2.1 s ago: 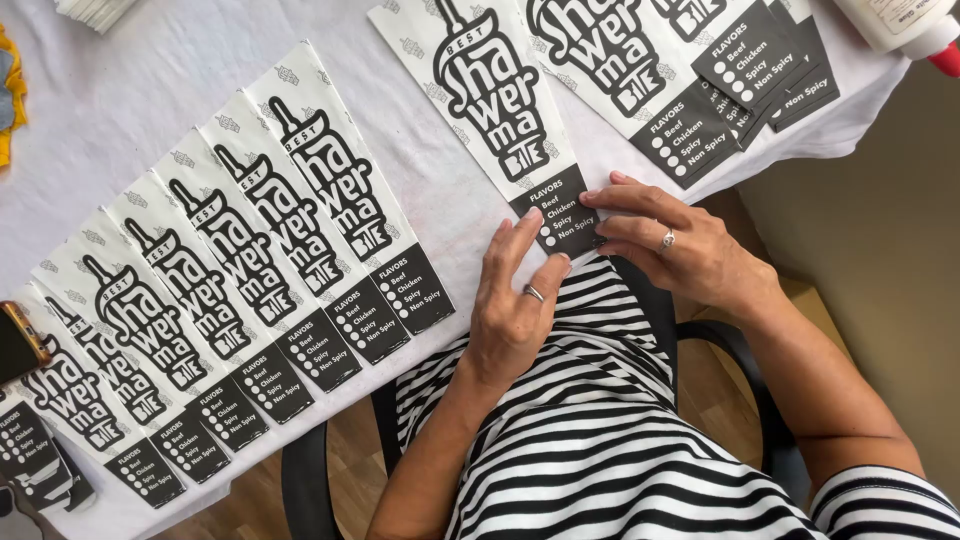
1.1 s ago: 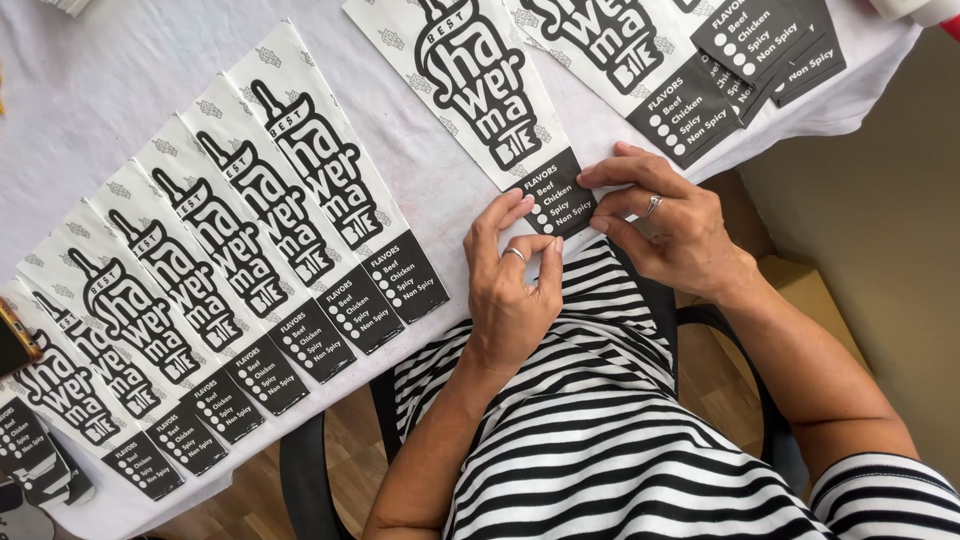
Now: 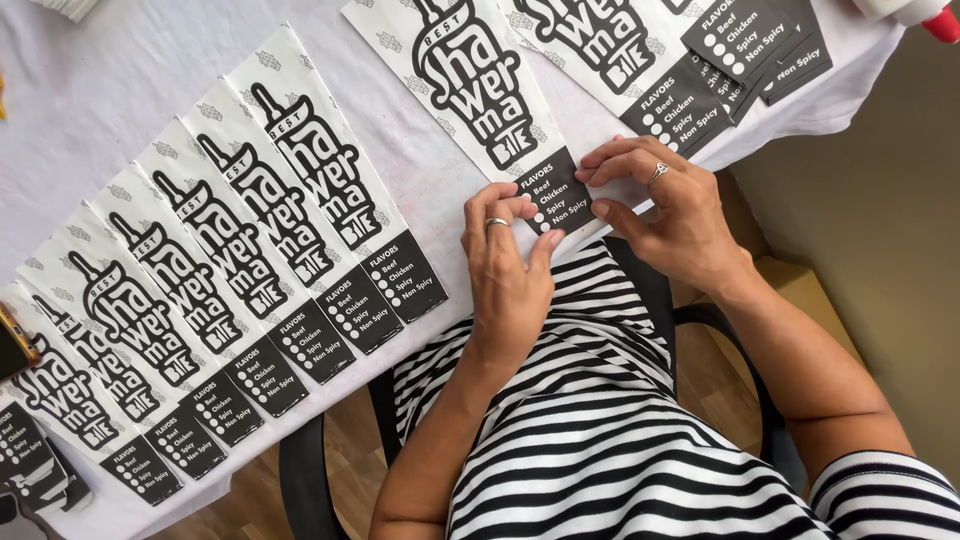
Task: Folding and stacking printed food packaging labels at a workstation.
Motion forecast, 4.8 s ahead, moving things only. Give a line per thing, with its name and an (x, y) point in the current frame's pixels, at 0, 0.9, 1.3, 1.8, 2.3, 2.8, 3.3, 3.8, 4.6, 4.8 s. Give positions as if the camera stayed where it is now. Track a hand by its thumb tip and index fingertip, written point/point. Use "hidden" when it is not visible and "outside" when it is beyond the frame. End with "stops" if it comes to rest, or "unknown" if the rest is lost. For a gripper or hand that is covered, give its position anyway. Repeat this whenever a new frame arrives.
black and white shawarma paper sleeve: (487, 93) (489, 93) (490, 90) (485, 92) (582, 18) stops
black and white shawarma paper sleeve: (336, 179) (336, 179) (336, 179) (330, 175) (454, 110) (454, 103) (455, 113) stops
left hand: (562, 231)/(534, 223) (577, 226)/(537, 218) (558, 234)/(536, 216) (470, 235)/(415, 206) (556, 259)/(526, 203) (544, 266)/(527, 232) (533, 263)/(528, 265) (533, 264)/(529, 261) (528, 251)/(520, 263) (526, 250)/(520, 264)
right hand: (585, 197)/(593, 185) (573, 203)/(595, 179) (552, 219)/(590, 173) (545, 230)/(530, 194) (589, 222)/(576, 196) (548, 253)/(544, 223) (566, 243)/(562, 250) (568, 245)/(563, 247) (558, 236)/(566, 235) (553, 233)/(565, 239)

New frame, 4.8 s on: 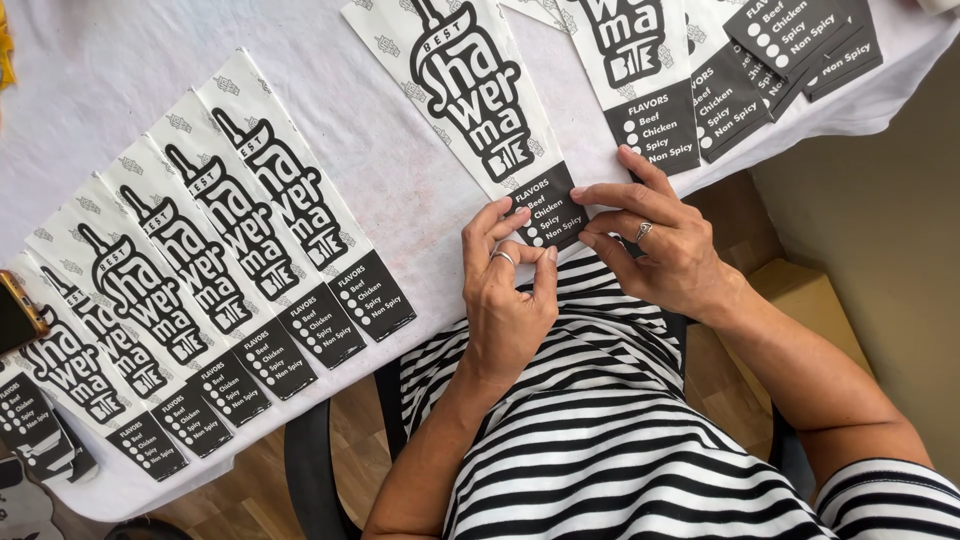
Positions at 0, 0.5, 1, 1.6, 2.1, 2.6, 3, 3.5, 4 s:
black and white shawarma paper sleeve: (485, 104) (485, 106) (486, 107) (488, 104) (488, 106) (486, 108) (484, 109) (478, 103) (600, 10)
black and white shawarma paper sleeve: (300, 199) (300, 199) (300, 199) (300, 199) (300, 199) (300, 199) (300, 199) (300, 199) (421, 129)
left hand: (548, 244)/(540, 258) (551, 245)/(536, 247) (578, 242)/(537, 236) (536, 246)/(534, 231) (550, 240)/(535, 233) (538, 250)/(537, 229) (542, 247)/(533, 232) (516, 266)/(517, 251) (576, 220)/(510, 161)
right hand: (577, 228)/(589, 234) (558, 225)/(573, 202) (573, 218)/(577, 207) (587, 204)/(580, 201) (572, 216)/(573, 200) (581, 212)/(577, 193) (584, 207)/(574, 197) (579, 225)/(555, 214) (653, 162)/(638, 128)

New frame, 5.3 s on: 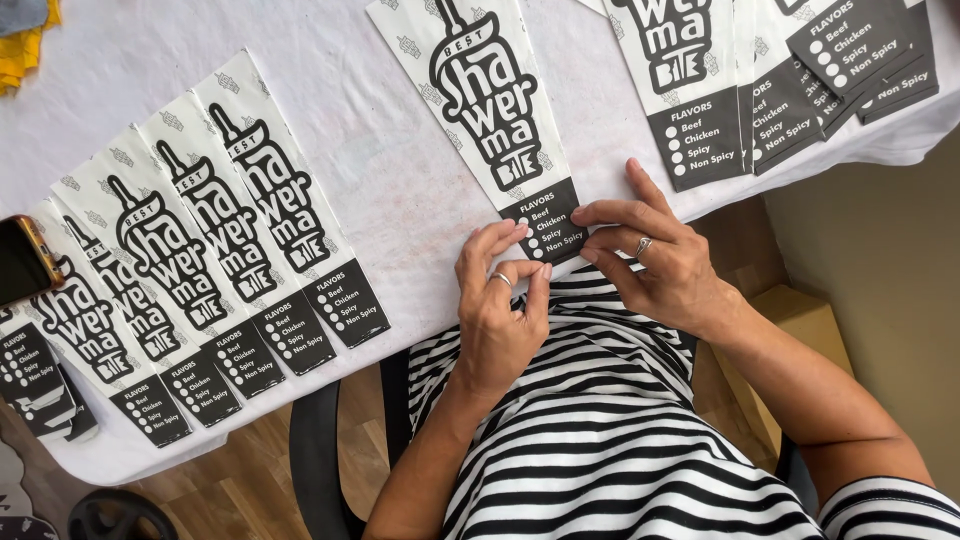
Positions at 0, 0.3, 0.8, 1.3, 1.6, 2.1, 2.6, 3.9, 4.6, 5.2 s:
black and white shawarma paper sleeve: (499, 110) (499, 111) (502, 116) (498, 118) (494, 116) (491, 118) (478, 129) (584, 54) stops
black and white shawarma paper sleeve: (286, 206) (286, 206) (286, 206) (286, 206) (286, 206) (286, 206) (286, 204) (488, 123) stops
left hand: (547, 260)/(537, 271) (545, 259)/(528, 270) (533, 262)/(525, 252) (550, 258)/(524, 247) (540, 248)/(525, 249) (542, 263)/(529, 241) (425, 246)/(357, 231) (536, 282)/(532, 276) (533, 266)/(523, 278) (519, 262)/(506, 259)
right hand: (580, 244)/(587, 248) (577, 242)/(592, 248) (575, 237)/(584, 230) (547, 249)/(574, 223) (574, 231)/(583, 224) (552, 251)/(578, 221) (545, 258)/(532, 225) (569, 269)/(562, 266) (563, 249)/(572, 256) (560, 241)/(563, 239)

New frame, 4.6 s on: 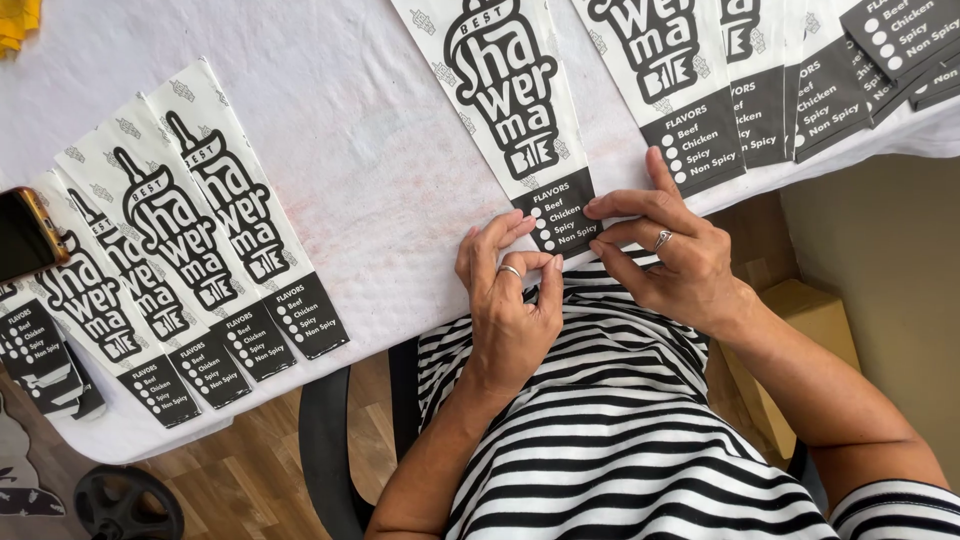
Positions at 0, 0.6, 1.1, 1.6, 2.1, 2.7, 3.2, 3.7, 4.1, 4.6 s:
black and white shawarma paper sleeve: (518, 99) (515, 100) (516, 100) (512, 104) (493, 117) (599, 50) (608, 29) stops
black and white shawarma paper sleeve: (243, 214) (243, 214) (243, 214) (243, 214) (243, 214) (362, 164) (471, 99) (505, 101) stops
left hand: (558, 253)/(547, 264) (544, 247)/(531, 244) (559, 252)/(532, 239) (559, 249)/(530, 232) (544, 256)/(543, 240) (538, 232)/(458, 182) (517, 301)/(470, 237) (560, 277)/(550, 260) (555, 271)/(546, 269) (547, 259)/(535, 267)
right hand: (591, 235)/(600, 243) (589, 227)/(593, 225) (563, 243)/(593, 217) (591, 230)/(595, 220) (613, 214)/(592, 223) (669, 193)/(648, 158) (536, 289)/(524, 266) (578, 260)/(570, 246) (583, 249)/(581, 250) (576, 243)/(593, 249)

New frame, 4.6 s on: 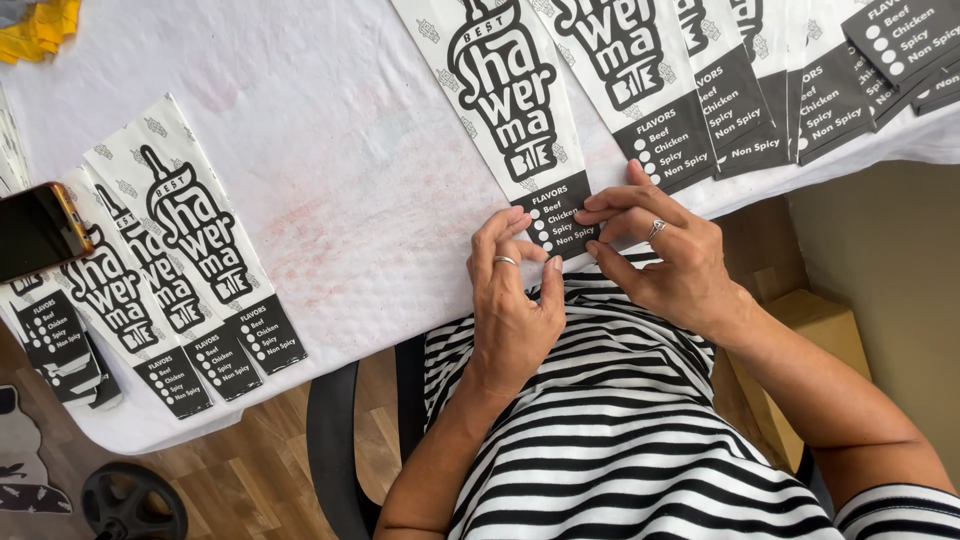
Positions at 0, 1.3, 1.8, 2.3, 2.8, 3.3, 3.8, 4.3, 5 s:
black and white shawarma paper sleeve: (513, 105) (511, 113) (499, 114) (446, 121) (532, 83) (528, 65) stops
black and white shawarma paper sleeve: (209, 241) (209, 241) (209, 241) (198, 247) (492, 112) (521, 111) (495, 105) (492, 119) (500, 119)
left hand: (554, 254)/(542, 262) (585, 247)/(539, 224) (547, 258)/(544, 233) (335, 252)/(255, 242) (641, 244)/(558, 152) (557, 296)/(504, 222) (549, 274)/(523, 231) (543, 277)/(536, 274) (538, 263)/(530, 275)
right hand: (582, 238)/(599, 244) (584, 235)/(590, 227) (577, 239)/(585, 227) (568, 253)/(553, 222) (649, 203)/(630, 179) (541, 309)/(523, 246) (571, 283)/(560, 236) (589, 266)/(585, 255) (574, 246)/(582, 254)

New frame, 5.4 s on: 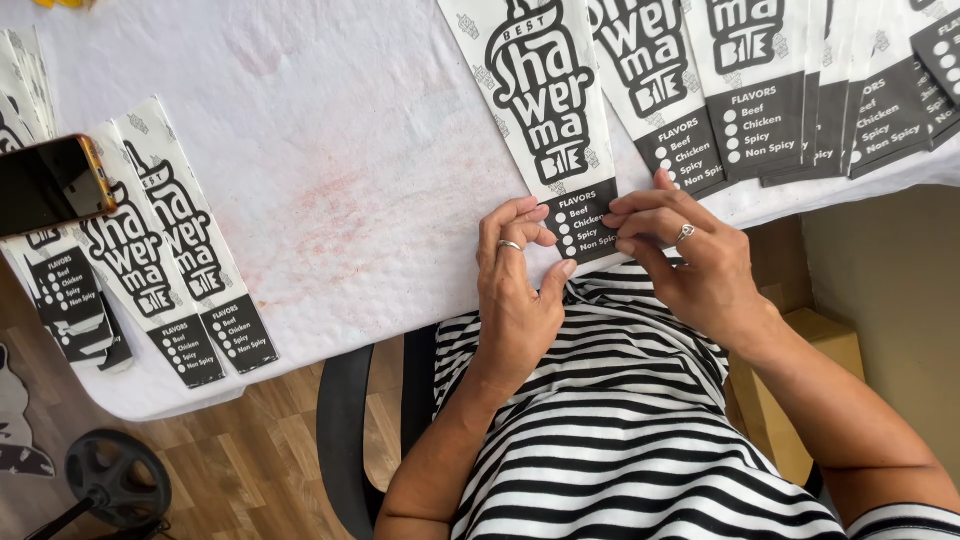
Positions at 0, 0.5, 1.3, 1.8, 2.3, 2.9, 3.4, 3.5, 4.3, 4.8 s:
black and white shawarma paper sleeve: (550, 105) (549, 110) (554, 93) (637, 40) (645, 39) stops
black and white shawarma paper sleeve: (190, 239) (190, 239) (175, 221) (503, 112) (515, 112) (528, 107) (530, 108) (531, 106) (529, 112) (549, 90)
left hand: (569, 261)/(551, 242) (580, 257)/(554, 238) (250, 268)/(194, 246) (615, 229)/(552, 148) (566, 284)/(558, 260) (557, 268)/(553, 270) (559, 260)/(544, 254) (554, 259)/(539, 253) (552, 268)/(536, 243) (209, 271)/(137, 285)
right hand: (621, 233)/(625, 241) (610, 238)/(618, 238) (587, 247)/(573, 212) (635, 221)/(610, 203) (586, 267)/(581, 256) (592, 251)/(596, 254) (570, 248)/(587, 230) (584, 241)/(590, 231) (591, 249)/(586, 235) (580, 249)/(569, 216)

